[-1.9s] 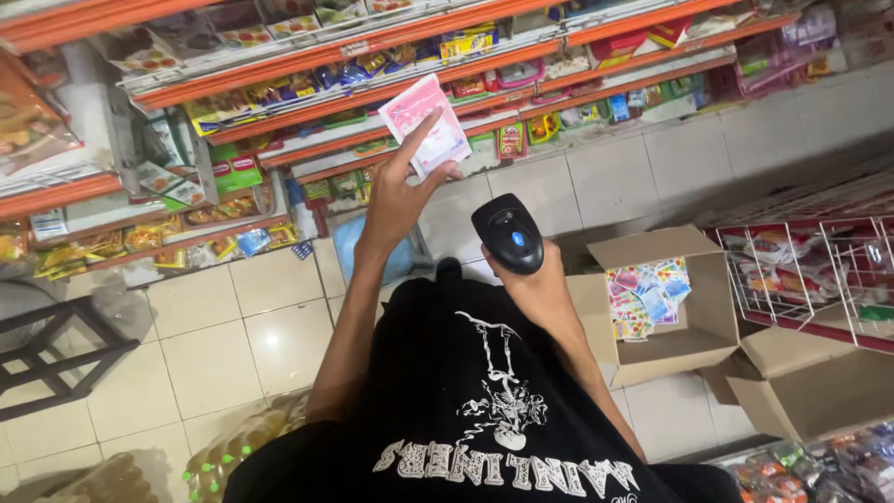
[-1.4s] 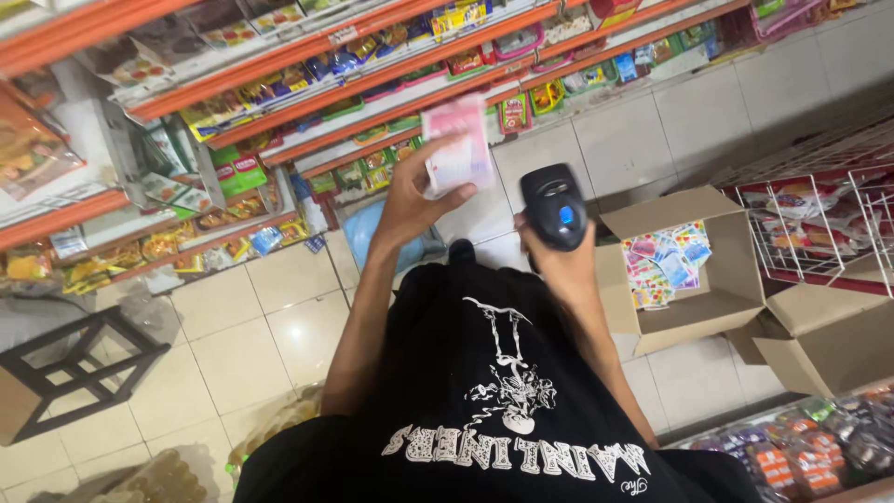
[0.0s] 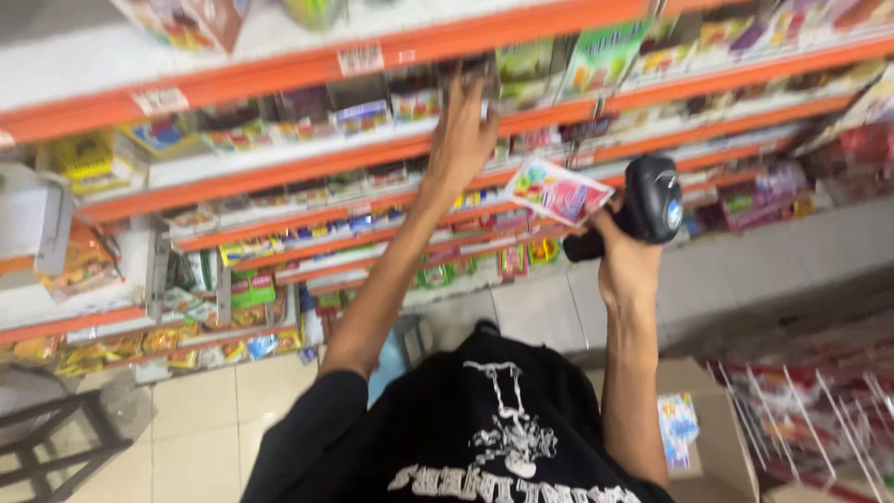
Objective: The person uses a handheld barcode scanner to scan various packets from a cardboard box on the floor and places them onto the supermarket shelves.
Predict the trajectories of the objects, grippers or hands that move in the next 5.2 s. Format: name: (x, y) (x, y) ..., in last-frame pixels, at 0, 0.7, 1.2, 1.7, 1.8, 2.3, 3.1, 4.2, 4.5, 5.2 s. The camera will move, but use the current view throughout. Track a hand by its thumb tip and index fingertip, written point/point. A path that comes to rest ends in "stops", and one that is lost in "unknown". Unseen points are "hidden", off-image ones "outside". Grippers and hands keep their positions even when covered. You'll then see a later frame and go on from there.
black handheld barcode scanner: (650, 200) (598, 89) (586, 72) (490, 91) (479, 93) (474, 109) (493, 148) (581, 248) (655, 343) outside
pink Nutrijell packet: (559, 193) (522, 93) (516, 71) hidden hidden hidden (466, 81) (483, 91) hidden hidden
left hand: (493, 107)/(488, 78) (489, 112)/(473, 82) (489, 106)/(461, 72) (483, 125)/(427, 76) (484, 127)/(431, 85) (482, 138)/(450, 101) (468, 146)/(476, 94) (554, 249)/(550, 220) (618, 332)/(624, 307) outside
right hand: (590, 206)/(615, 200) (556, 91)/(577, 79) (547, 77)/(571, 69) (492, 103)/(494, 69) (491, 104)/(484, 70) (484, 107)/(476, 72) (485, 161)/(487, 125) (532, 260)/(552, 255) (620, 340)/(650, 329) outside

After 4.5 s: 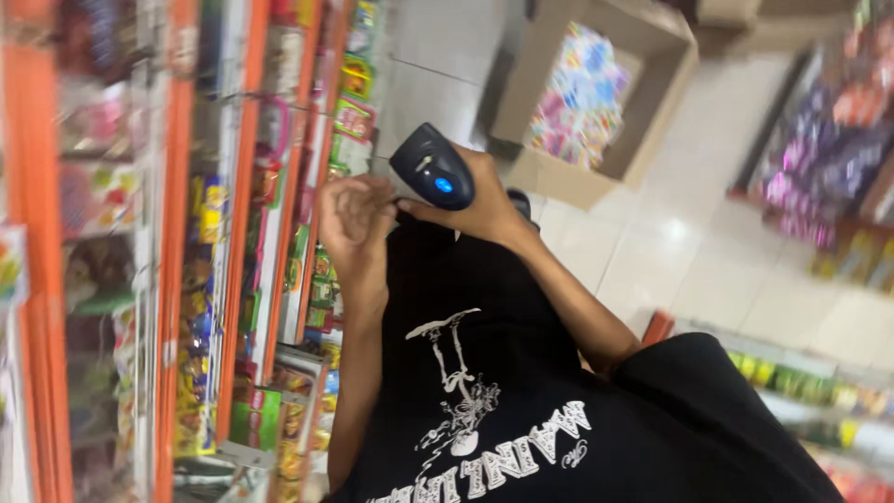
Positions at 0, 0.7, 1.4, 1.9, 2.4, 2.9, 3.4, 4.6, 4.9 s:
black handheld barcode scanner: (433, 168) (772, 224) (685, 162) (625, 157) (650, 152) (658, 181) (732, 171) (531, 369) (502, 396)
pink Nutrijell packet: hidden hidden hidden hidden (581, 102) (564, 110) (661, 139) (413, 318) (389, 358)
left hand: (399, 208)/(369, 189) (713, 228)/(724, 203) (583, 109)/(582, 111) (563, 98)/(554, 79) (578, 104)/(585, 85) (575, 116)/(566, 101) (675, 137)/(669, 94) (441, 333)/(393, 316) (405, 368)/(374, 355)
right hand: (408, 211)/(414, 164) (723, 229)/(752, 218) (663, 166)/(666, 173) (609, 157)/(610, 165) (632, 152)/(633, 158) (640, 182)/(642, 188) (698, 178)/(705, 164) (523, 393)/(522, 378) (500, 419)/(502, 409)

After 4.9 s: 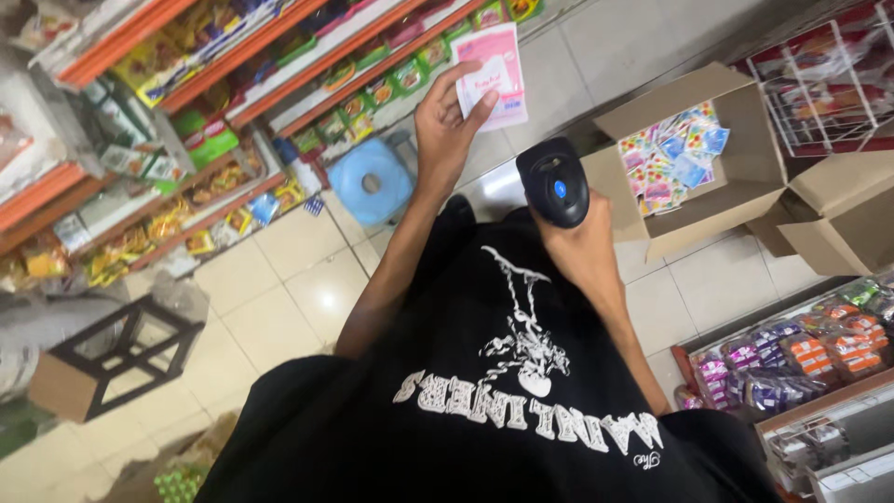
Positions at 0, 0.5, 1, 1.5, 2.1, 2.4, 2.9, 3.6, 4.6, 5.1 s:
black handheld barcode scanner: (553, 182) (530, 173) (548, 155) (538, 152) (562, 97) (621, 6) (597, 7) outside outside outside
pink Nutrijell packet: (490, 77) (464, 103) (485, 172) (478, 171) (490, 103) (479, 40) (492, 48) outside outside outside
left hand: (493, 98)/(480, 65) (468, 130)/(448, 87) (480, 187)/(476, 148) (475, 190)/(461, 162) (498, 143)/(477, 79) (488, 68)/(462, 17) (476, 49)/outside outside outside outside
right hand: (532, 201)/(537, 198) (495, 182)/(514, 169) (491, 180)/(515, 163) (484, 180)/(509, 174) (508, 119)/(521, 93) (535, 39)/outside (536, 63)/(567, 46) outside outside outside

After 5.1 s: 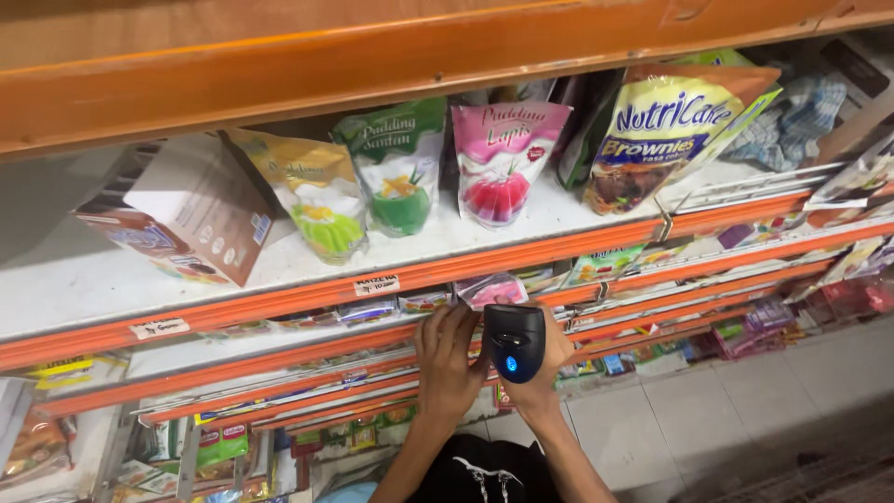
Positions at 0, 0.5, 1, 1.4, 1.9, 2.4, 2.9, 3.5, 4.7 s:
black handheld barcode scanner: (514, 341) (485, 317) (520, 344) (544, 365) (687, 477) outside outside outside (771, 482)
left hand: (484, 344)/(473, 313) (489, 351)/(471, 316) (482, 338)/(487, 291) (494, 336)/(493, 298) outside/(680, 449) outside outside outside outside
right hand: (492, 324)/(505, 308) (491, 321)/(490, 295) (506, 348)/(501, 311) (511, 361)/(520, 337) (639, 469)/(645, 469) outside outside outside outside

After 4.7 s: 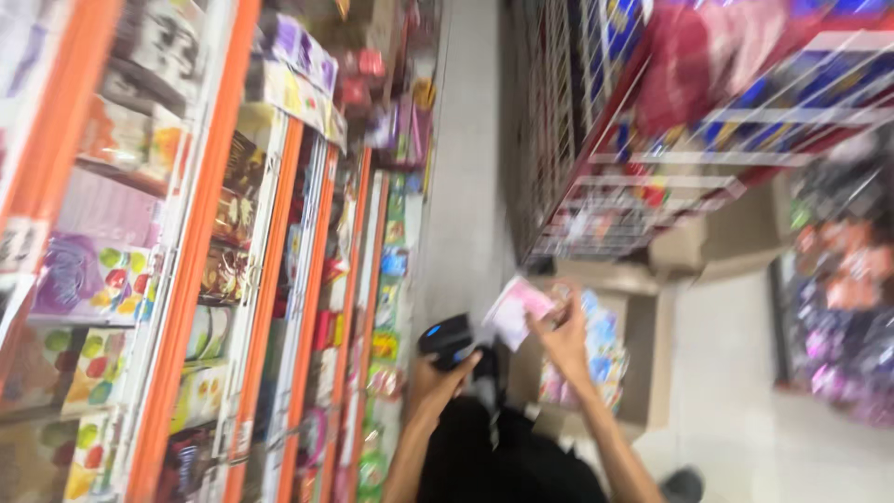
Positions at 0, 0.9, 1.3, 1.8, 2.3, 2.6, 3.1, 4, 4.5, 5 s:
black handheld barcode scanner: (447, 340) (482, 453) outside outside outside outside outside outside outside outside
pink Nutrijell packet: (518, 310) (531, 458) outside outside outside outside outside outside outside outside
left hand: (479, 358)/(467, 362) (514, 489)/(503, 477) outside outside outside outside outside outside outside outside
right hand: (529, 311)/(548, 286) (530, 485)/(518, 467) outside outside outside outside outside outside outside/(437, 476) (448, 500)/outside

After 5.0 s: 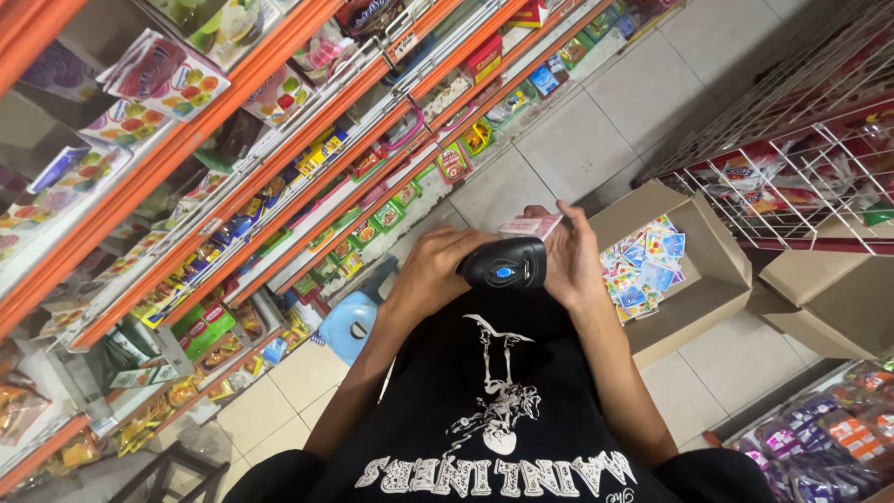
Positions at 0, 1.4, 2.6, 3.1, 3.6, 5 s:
black handheld barcode scanner: (504, 264) (350, 235) (234, 138) (232, 144) (224, 132) (338, 180)
pink Nutrijell packet: (531, 226) (441, 226) hidden hidden (94, 52) hidden
left hand: (491, 272)/(501, 241) (399, 251)/(384, 222) (205, 161)/(185, 117) (198, 162)/(191, 127) (212, 162)/(178, 110) (352, 187)/(326, 162)
right hand: (561, 206)/(527, 214) (471, 223)/(458, 221) (153, 66)/(142, 58) unknown

